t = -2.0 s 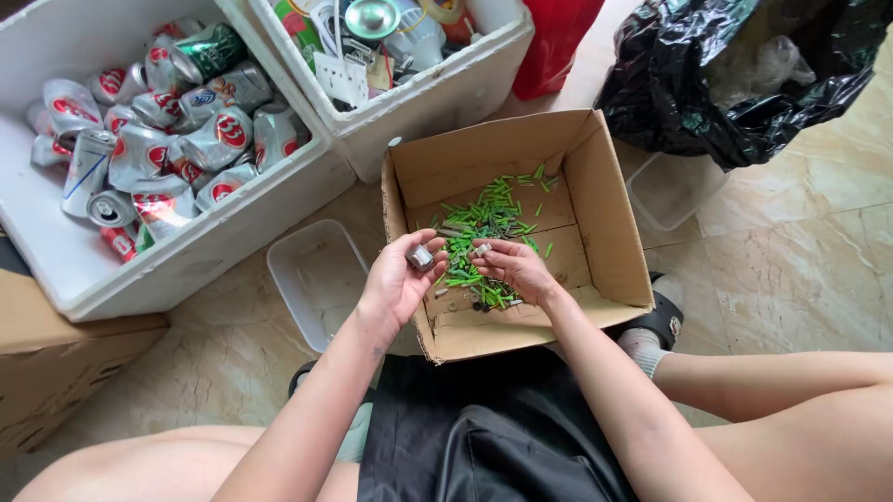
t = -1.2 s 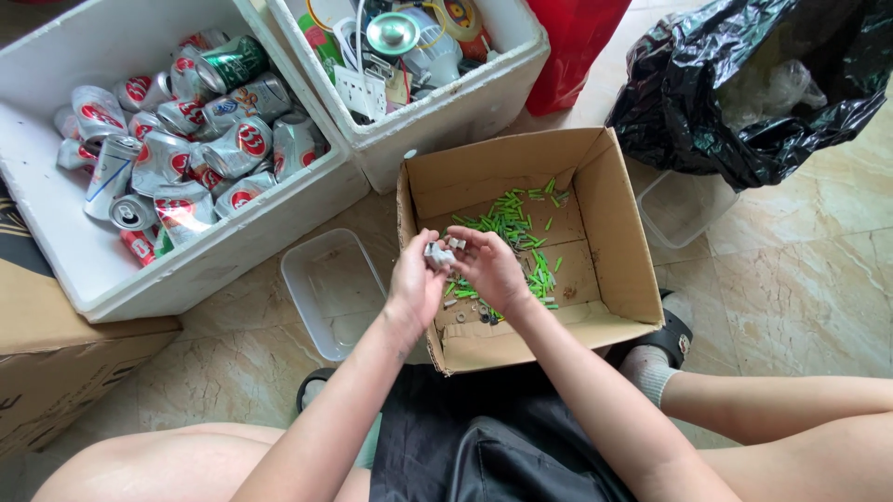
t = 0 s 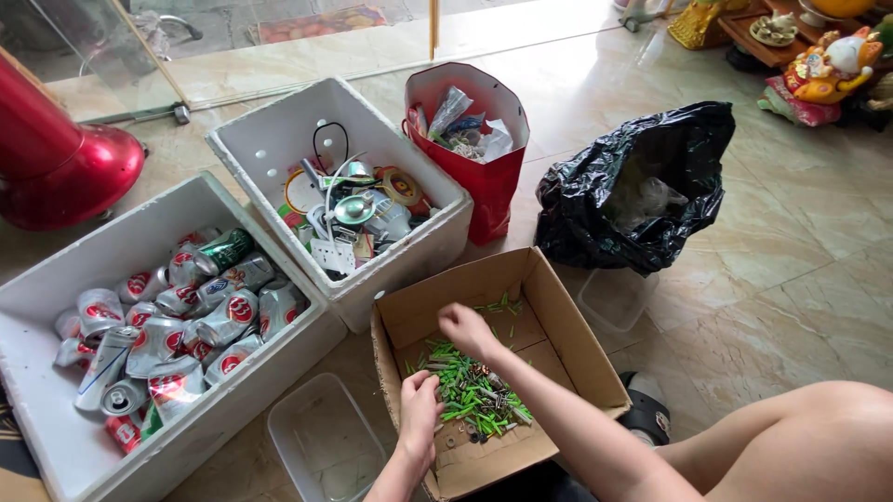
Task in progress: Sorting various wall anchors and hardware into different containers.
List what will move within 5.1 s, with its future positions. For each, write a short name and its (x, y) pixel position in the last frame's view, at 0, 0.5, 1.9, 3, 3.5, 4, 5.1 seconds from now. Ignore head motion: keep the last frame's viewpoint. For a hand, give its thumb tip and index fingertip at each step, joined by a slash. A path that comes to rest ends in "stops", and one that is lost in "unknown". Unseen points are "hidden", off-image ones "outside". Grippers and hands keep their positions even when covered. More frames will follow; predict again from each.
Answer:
left hand: (432, 378)/(429, 372) (400, 388)/(361, 350) (387, 383)/(367, 375) (162, 375)/(159, 373) unknown
right hand: (443, 322)/(441, 316) (494, 415)/(473, 363) (496, 342)/(487, 345) (410, 406)/(405, 387) (446, 458)/(439, 439) (444, 458)/(437, 439) (498, 406)/(511, 353)

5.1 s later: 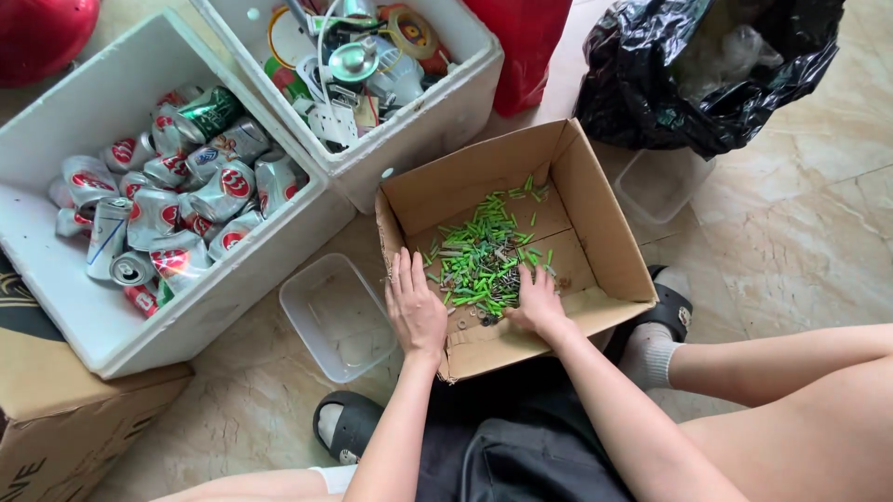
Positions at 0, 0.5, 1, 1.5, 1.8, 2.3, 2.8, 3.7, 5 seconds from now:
left hand: (423, 287)/(414, 253) (425, 288)/(415, 257) (425, 286)/(418, 259) (426, 295)/(421, 269) (427, 298)/(422, 273) (425, 302)/(421, 276) (426, 303)/(422, 277) (424, 276)/(403, 246) (417, 292)/(401, 251)

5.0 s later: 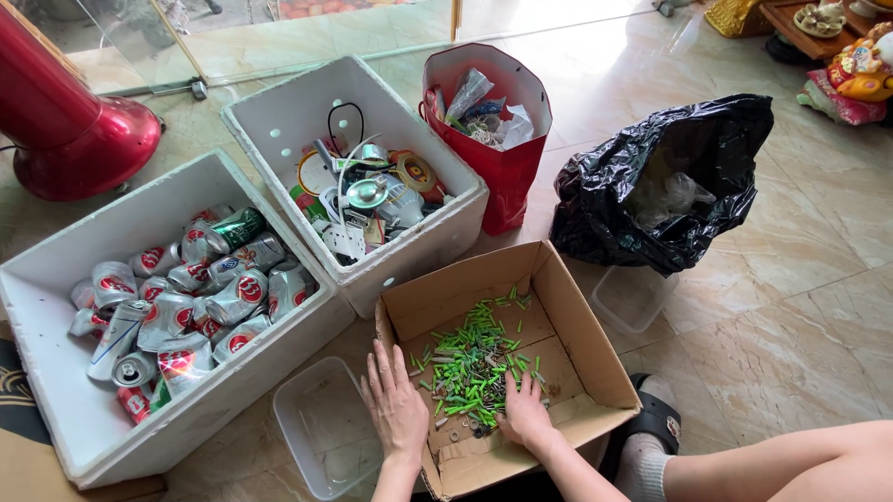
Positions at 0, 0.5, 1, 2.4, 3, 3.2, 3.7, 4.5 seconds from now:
left hand: (407, 386)/(392, 345) (399, 380)/(393, 350) (398, 375)/(401, 361) stops
right hand: (499, 418)/(512, 372) (505, 398)/(511, 363) (476, 363)/(474, 358) (517, 331)/(522, 332) (487, 355)/(489, 345) (478, 407)/(473, 402) (475, 407)/(467, 400) (455, 413)/(450, 405)

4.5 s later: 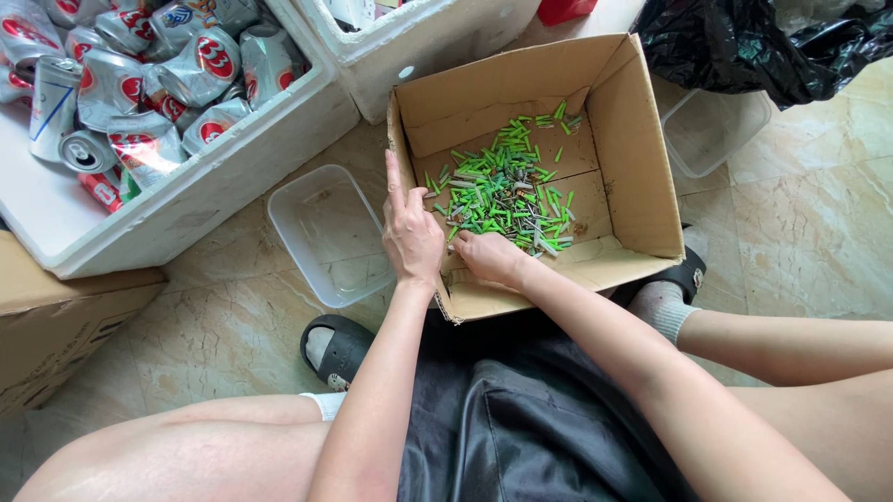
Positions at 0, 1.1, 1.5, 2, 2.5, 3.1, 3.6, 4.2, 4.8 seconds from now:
round metal washer: hidden (448, 227) (447, 228) (450, 235) hidden hidden hidden hidden (423, 193)
small dark metal fitting: hidden (514, 178) (514, 178) (501, 189) (487, 200) (477, 191) (479, 172) (443, 171) (400, 174)
left hand: (421, 207)/(425, 198) (444, 206)/(455, 205) (443, 208)/(455, 208) (448, 214)/(458, 213) (469, 201)/(477, 202) (467, 193)/(475, 201) (442, 180)/(464, 189) (432, 169)/(449, 173) (388, 172)/(403, 165)
right hand: (467, 258)/(463, 248) (515, 206)/(538, 169) (506, 241)/(503, 211) (502, 173)/(501, 159) (503, 190)/(486, 182) (489, 191)/(477, 179) (492, 171)/(478, 159) (444, 179)/(450, 144) (438, 163)/(414, 160)

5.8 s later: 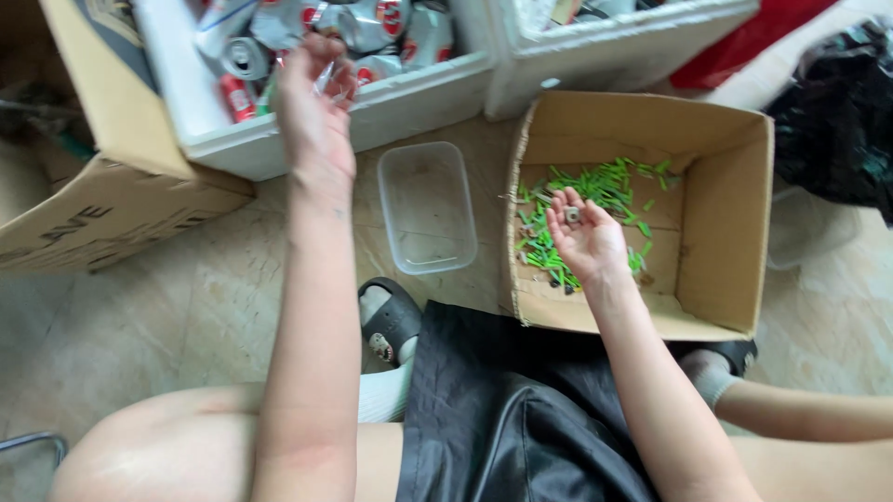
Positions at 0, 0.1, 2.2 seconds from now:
left hand: (301, 52)/(318, 48) (433, 96)/(446, 96) (587, 421)/(570, 423)
right hand: (587, 202)/(570, 192) (585, 215)/(571, 206) (627, 242)/(636, 240)

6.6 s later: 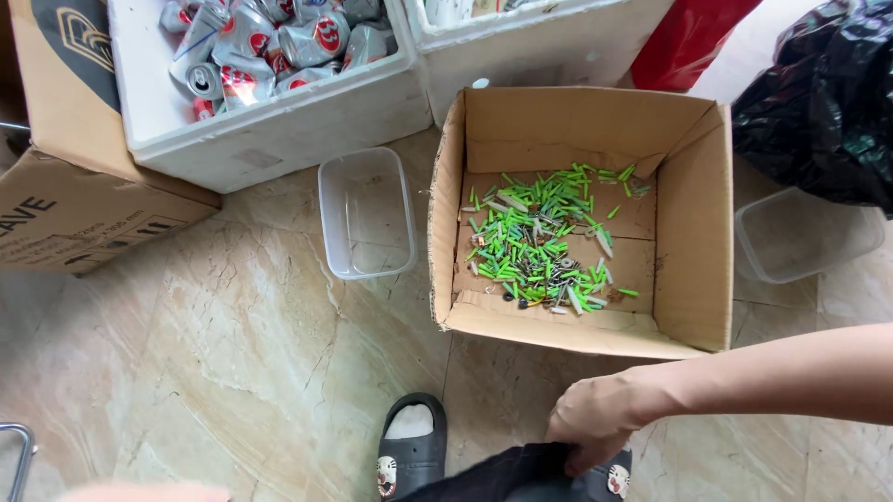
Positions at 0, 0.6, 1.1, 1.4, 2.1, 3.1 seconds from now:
handful of green wall anchors: hidden hidden hidden hidden (494, 224) (488, 246)
left hand: outside/(239, 482) (414, 217)/(417, 200) (477, 265)/(477, 240) (480, 275)/(480, 262) (475, 219)/(489, 221) (482, 219)/(500, 231)
right hand: (575, 478)/(573, 460) (535, 291)/(550, 308) (498, 206)/(494, 190) (542, 219)/(541, 207) (499, 211)/(501, 204) (500, 227)/(501, 223)

